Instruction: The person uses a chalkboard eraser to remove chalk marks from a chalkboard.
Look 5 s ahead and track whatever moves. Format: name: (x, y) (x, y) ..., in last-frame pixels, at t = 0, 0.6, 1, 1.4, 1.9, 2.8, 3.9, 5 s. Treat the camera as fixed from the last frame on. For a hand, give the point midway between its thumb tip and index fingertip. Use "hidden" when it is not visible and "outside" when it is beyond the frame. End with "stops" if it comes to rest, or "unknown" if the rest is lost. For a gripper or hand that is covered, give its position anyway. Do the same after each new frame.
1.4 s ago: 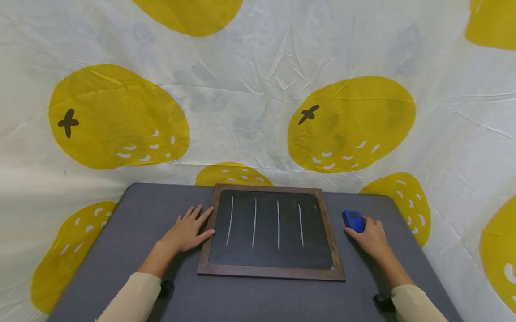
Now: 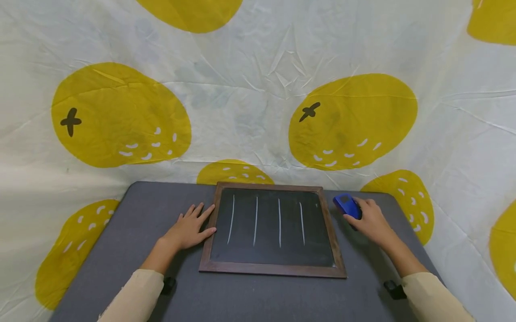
blue chalkboard eraser: (348, 207) (324, 216) (310, 229) (305, 247) (305, 252) (303, 211) (302, 202) (311, 258)
right hand: (356, 209) (330, 216) (315, 230) (311, 247) (310, 251) (309, 211) (309, 202) (319, 258)

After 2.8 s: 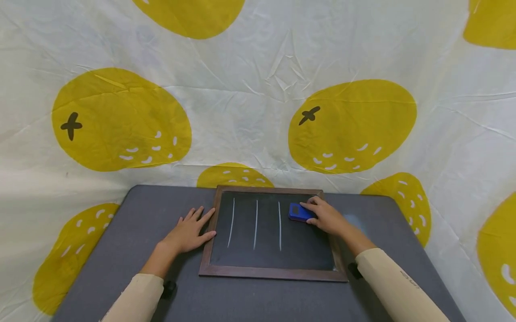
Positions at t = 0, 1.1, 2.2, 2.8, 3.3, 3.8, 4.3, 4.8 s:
blue chalkboard eraser: (303, 213) (302, 204) (312, 259) (310, 252) (303, 223) (300, 199) (300, 199) (302, 202)
right hand: (309, 213) (309, 203) (320, 260) (317, 252) (310, 224) (307, 200) (308, 197) (309, 202)

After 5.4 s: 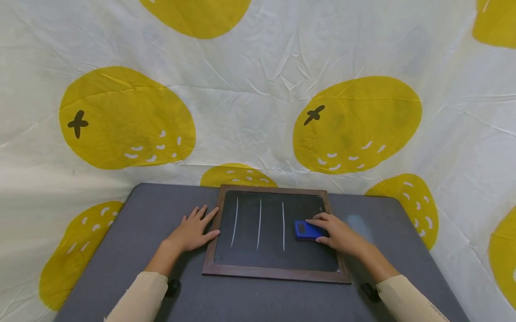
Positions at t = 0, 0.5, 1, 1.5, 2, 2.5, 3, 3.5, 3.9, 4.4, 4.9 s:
blue chalkboard eraser: (310, 231) (315, 256) (313, 257) (289, 259) (282, 258) (280, 245) (279, 213) (280, 198) (280, 199) (281, 221) (284, 258)
right hand: (316, 232) (323, 258) (320, 260) (295, 261) (287, 260) (285, 246) (285, 214) (286, 199) (286, 201) (287, 224) (289, 261)

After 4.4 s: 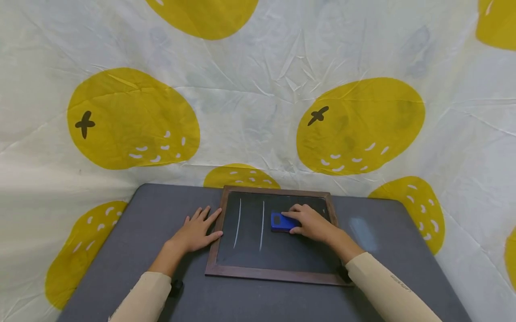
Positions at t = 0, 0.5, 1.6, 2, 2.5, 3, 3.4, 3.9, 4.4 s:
blue chalkboard eraser: (285, 222) (287, 258) (288, 232) (285, 206) (284, 197) (284, 199) (285, 211) (287, 241) (289, 255)
right hand: (291, 224) (293, 261) (294, 232) (292, 207) (291, 197) (291, 199) (291, 211) (293, 243) (294, 258)

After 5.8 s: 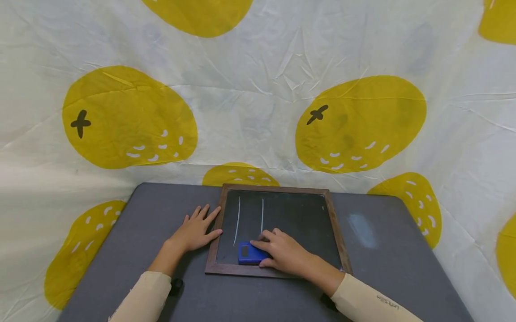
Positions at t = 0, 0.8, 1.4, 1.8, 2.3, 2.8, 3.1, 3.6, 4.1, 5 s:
blue chalkboard eraser: (253, 253) (258, 205) (259, 196) (259, 202) (258, 237) (257, 256) (258, 251) (259, 214) (259, 196) (260, 203)
right hand: (259, 255) (262, 206) (264, 196) (264, 203) (263, 238) (261, 258) (262, 251) (264, 216) (265, 196) (265, 204)

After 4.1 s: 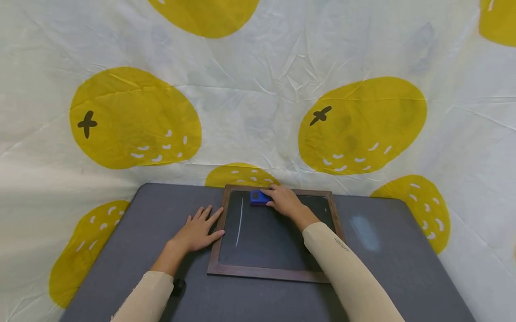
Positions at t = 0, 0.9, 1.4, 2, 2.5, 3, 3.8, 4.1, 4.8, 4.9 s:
blue chalkboard eraser: (262, 198) (263, 205) (262, 227) (261, 255) (260, 257) (238, 255) (235, 248) (237, 230) (241, 195) (241, 194)
right hand: (268, 198) (268, 205) (268, 229) (267, 258) (266, 260) (244, 258) (239, 250) (242, 231) (248, 195) (249, 195)

